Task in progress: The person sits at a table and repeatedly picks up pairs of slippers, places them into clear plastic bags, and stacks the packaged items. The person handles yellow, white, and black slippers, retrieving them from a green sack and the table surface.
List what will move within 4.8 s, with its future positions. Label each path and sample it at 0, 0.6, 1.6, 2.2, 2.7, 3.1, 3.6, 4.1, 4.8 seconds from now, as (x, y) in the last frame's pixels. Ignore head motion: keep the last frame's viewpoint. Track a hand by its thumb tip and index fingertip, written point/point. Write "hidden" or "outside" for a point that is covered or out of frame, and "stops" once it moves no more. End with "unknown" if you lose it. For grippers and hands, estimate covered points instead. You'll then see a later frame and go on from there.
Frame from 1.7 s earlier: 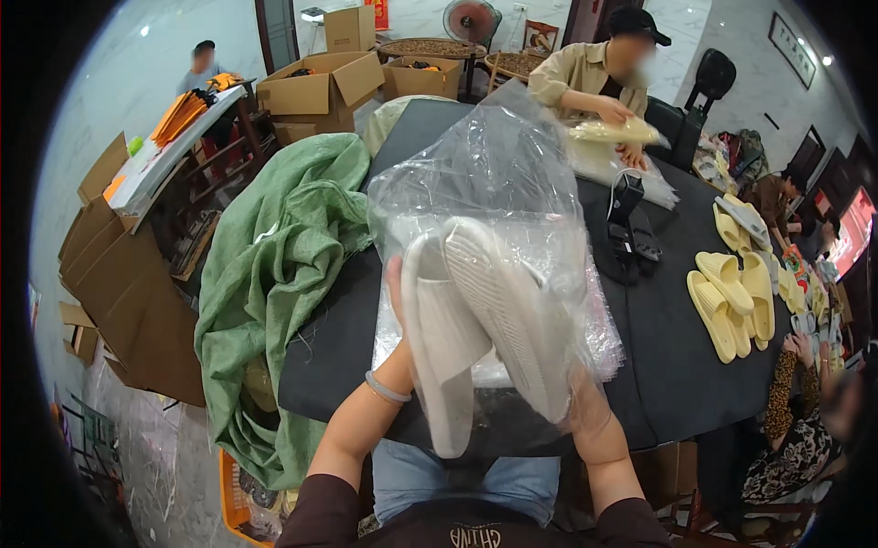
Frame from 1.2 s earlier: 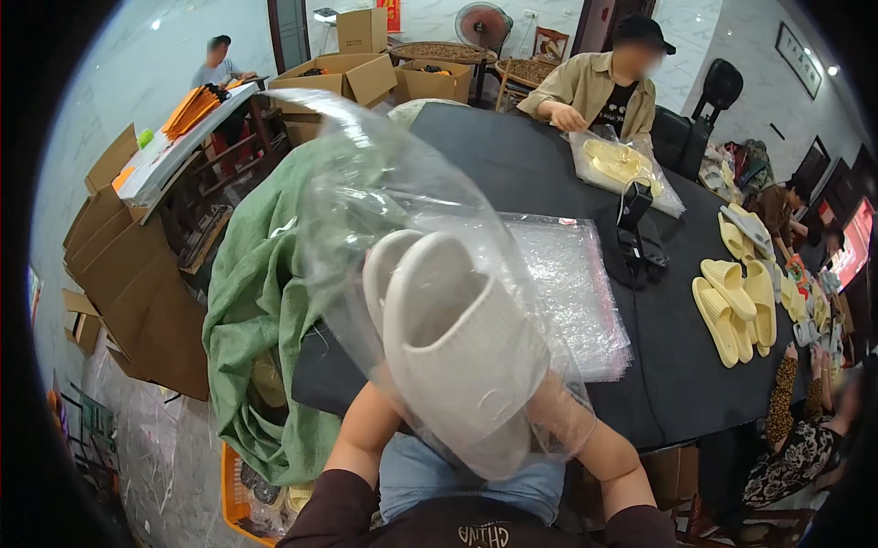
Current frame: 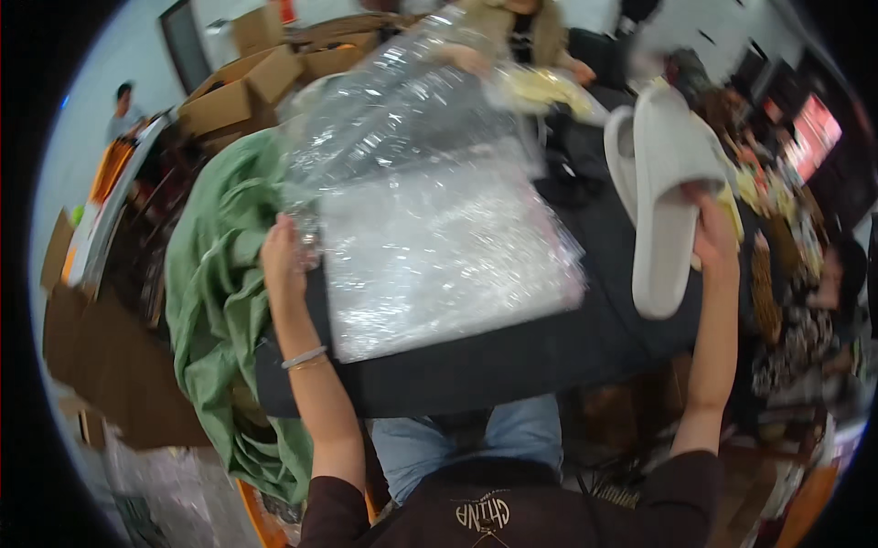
pair of white slippers: (665, 192) (732, 306) (621, 283) (645, 253) stops
clear plastic bag: (398, 116) (411, 158) (471, 308) (485, 299) (469, 311) (458, 289) (450, 266) (448, 268) (447, 249)
left hand: (276, 216)/(288, 224) (282, 226)/(289, 206) (366, 314)/(365, 301) (364, 308)/(341, 284) (356, 314)/(346, 280) (362, 319)/(352, 282) (357, 313)/(338, 279) (357, 319)/(347, 284) (348, 305)/(342, 277)
right hand: (686, 182)/(676, 168) (762, 250)/(747, 230) (637, 271)/(645, 242) (579, 288)/(567, 272) (461, 274)/(452, 263) (423, 210)/(420, 203) (411, 183)/(404, 168) (573, 216)/(561, 200) (538, 207)/(539, 207)

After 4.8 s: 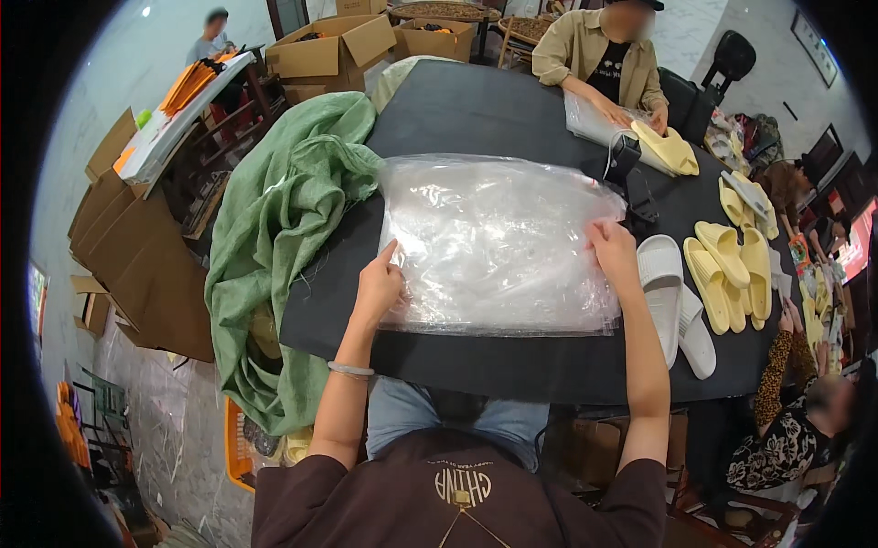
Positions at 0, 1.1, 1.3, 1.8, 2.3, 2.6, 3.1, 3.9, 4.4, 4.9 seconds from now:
left hand: (394, 269)/(396, 242) (395, 273)/(388, 255) (394, 271)/(387, 252) (395, 271)/(387, 254) (392, 271)/(387, 255) (399, 270)/(386, 250) (402, 273)/(384, 249) (426, 228)/(417, 197) (426, 240)/(413, 209) (434, 246)/(421, 212)
right hand: (587, 234)/(589, 234) (580, 315)/(580, 291) (579, 299)/(600, 267) (550, 263)/(577, 219) (579, 306)/(575, 295) (598, 320)/(599, 315) (466, 292)/(461, 258) (493, 244)/(515, 217) (586, 266)/(593, 248) (683, 323)/(692, 323)

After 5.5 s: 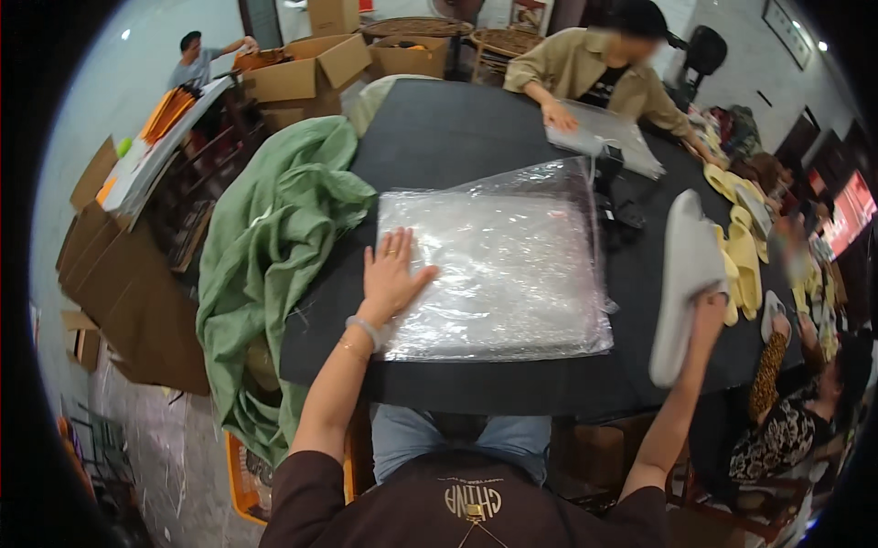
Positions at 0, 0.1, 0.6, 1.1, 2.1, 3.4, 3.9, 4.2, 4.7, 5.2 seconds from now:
pair of white slippers: (689, 281) (701, 275) (456, 272) (523, 269) (513, 258) stops
bagged yellow slippers: hidden hidden hidden hidden (272, 356) (309, 131) (446, 164) stops
green woven sack: (272, 267) (272, 267) (272, 267) (272, 267) (272, 267) (272, 267) (272, 267) (275, 270) (239, 278) (210, 266)
left hand: (435, 269)/(409, 230) (437, 269)/(411, 230) (407, 260)/(404, 243) (430, 274)/(415, 239) (283, 366)/(275, 366) (285, 182)/(302, 152) (384, 236)/(393, 211) (255, 325)/(250, 304) (203, 233)/(205, 227) (145, 220)/(155, 216)
right hand: (690, 281)/(702, 281) (669, 281)/(678, 272) (446, 255)/(459, 252) (520, 248)/(538, 247) (384, 378)/(370, 368) (421, 394)/(410, 380) (422, 390)/(410, 377) (433, 392)/(420, 388) (330, 352)/(317, 342) (332, 149)/(300, 140)

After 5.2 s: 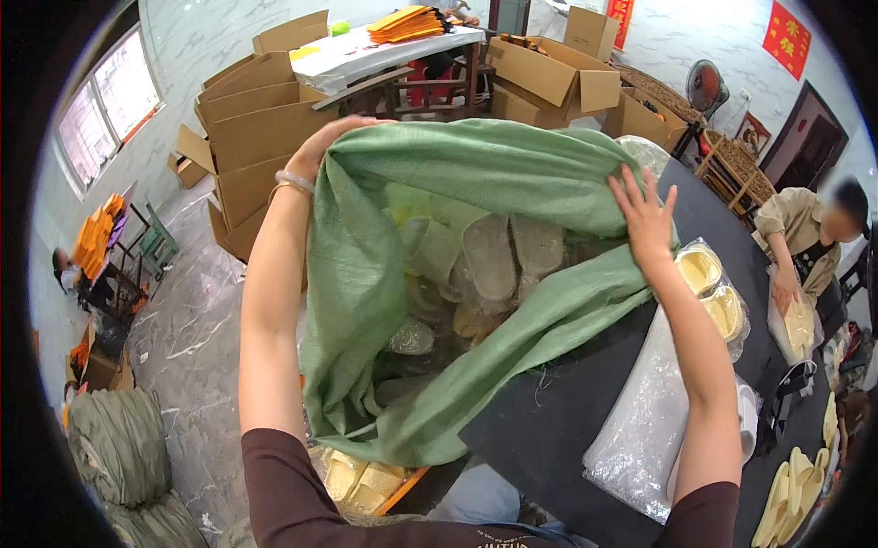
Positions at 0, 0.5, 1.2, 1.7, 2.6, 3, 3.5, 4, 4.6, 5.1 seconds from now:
green woven sack: (460, 267) (479, 277) (577, 311) (577, 311) (577, 311) (577, 311) (577, 311) (577, 311) (577, 311) (512, 349)
bagged white slippers: (510, 255) (510, 255) (514, 290) (770, 317) (749, 300) (749, 300) (749, 300) (749, 300) hidden hidden
bagged white slippers: hidden hidden hidden hidden (474, 271) (464, 277) (447, 295) (734, 267) (732, 288) (732, 288)
left hand: (365, 120)/(381, 125) (499, 308)/(501, 296) (439, 245)/(458, 246) (766, 316)/(750, 292) (442, 306)/(445, 304) (473, 275)/(472, 279) (418, 287)/(421, 278) (738, 263)/(703, 242) (704, 336)/(699, 334) (408, 401)/(405, 393)
right hand: (631, 212)/(607, 177) (638, 223)/(636, 194) (544, 357)/(557, 326) (534, 352)/(545, 322) (573, 344)/(573, 341) (585, 345)/(584, 341) (582, 342)/(582, 338) (574, 342)/(575, 339) (571, 342)/(573, 341) (596, 339)/(591, 334)

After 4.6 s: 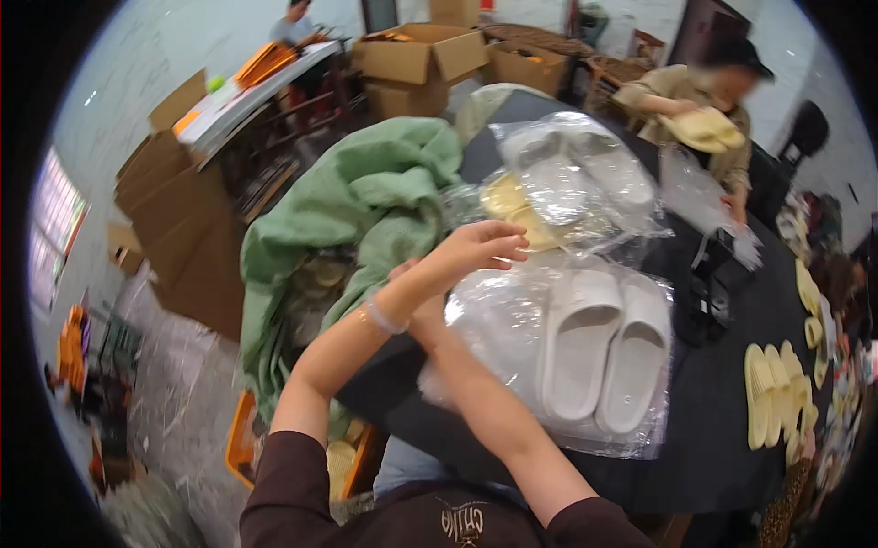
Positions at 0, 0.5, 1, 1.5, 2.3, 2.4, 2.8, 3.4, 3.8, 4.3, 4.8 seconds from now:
green woven sack: (343, 247) (309, 279) (304, 282) (311, 280) (326, 292) (378, 222) (357, 221) (367, 198) (373, 216) (319, 274) (306, 268)
bagged white slippers: hidden hidden (353, 367) (344, 364) (358, 78) (554, 66) (602, 183) (606, 198) stops
left hand: (505, 232)/(513, 232) (329, 386)/(327, 380) (346, 388)/(339, 374) (336, 387)/(338, 378) (224, 40)/(234, 22) (462, 3)/(470, 20) (570, 176)/(562, 188) (432, 262)/(436, 251) (309, 309)/(308, 301) (378, 365)/(374, 364) (360, 315)/(361, 320)
right hand: (392, 282)/(396, 281) (412, 273)/(410, 271) (437, 265)/(432, 265) (433, 263)/(430, 263) (402, 276)/(401, 274) (406, 265)/(406, 265) (378, 285)/(378, 273) (385, 269)/(390, 263) (404, 269)/(405, 268) (435, 273)/(431, 282) (444, 273)/(447, 288)

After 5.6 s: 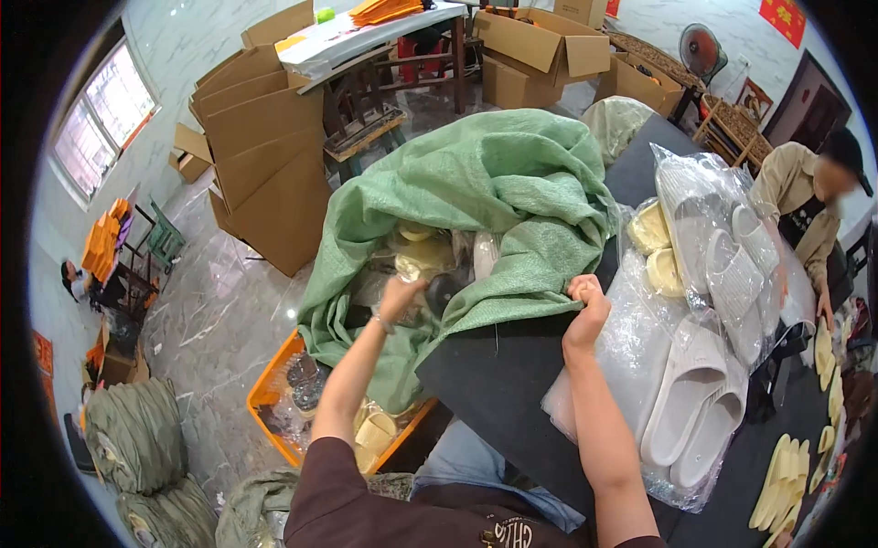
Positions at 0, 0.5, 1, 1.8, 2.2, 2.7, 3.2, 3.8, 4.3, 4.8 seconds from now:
green woven sack: (460, 240) (468, 252) (463, 294) (484, 222) (482, 213) (524, 242) (476, 224) (466, 236) (444, 261) (434, 259)
bagged yellow slippers: (418, 258) (331, 265) outside (688, 150) (673, 146) (679, 107) (738, 200) stops
bagged black slippers: (442, 292) (391, 298) (485, 88) (838, 253) (823, 259) (823, 259) hidden hidden hidden hidden
left hand: (424, 283)/(421, 281) (320, 259)/(313, 247) unknown
right hand: (586, 290)/(579, 301) (584, 287)/(572, 295) (572, 282)/(556, 287) (540, 269)/(538, 270) (564, 270)/(554, 268) (567, 274)/(553, 278) (556, 269)/(548, 269) (575, 276)/(563, 284) (584, 282)/(576, 294) (586, 283)/(580, 297)

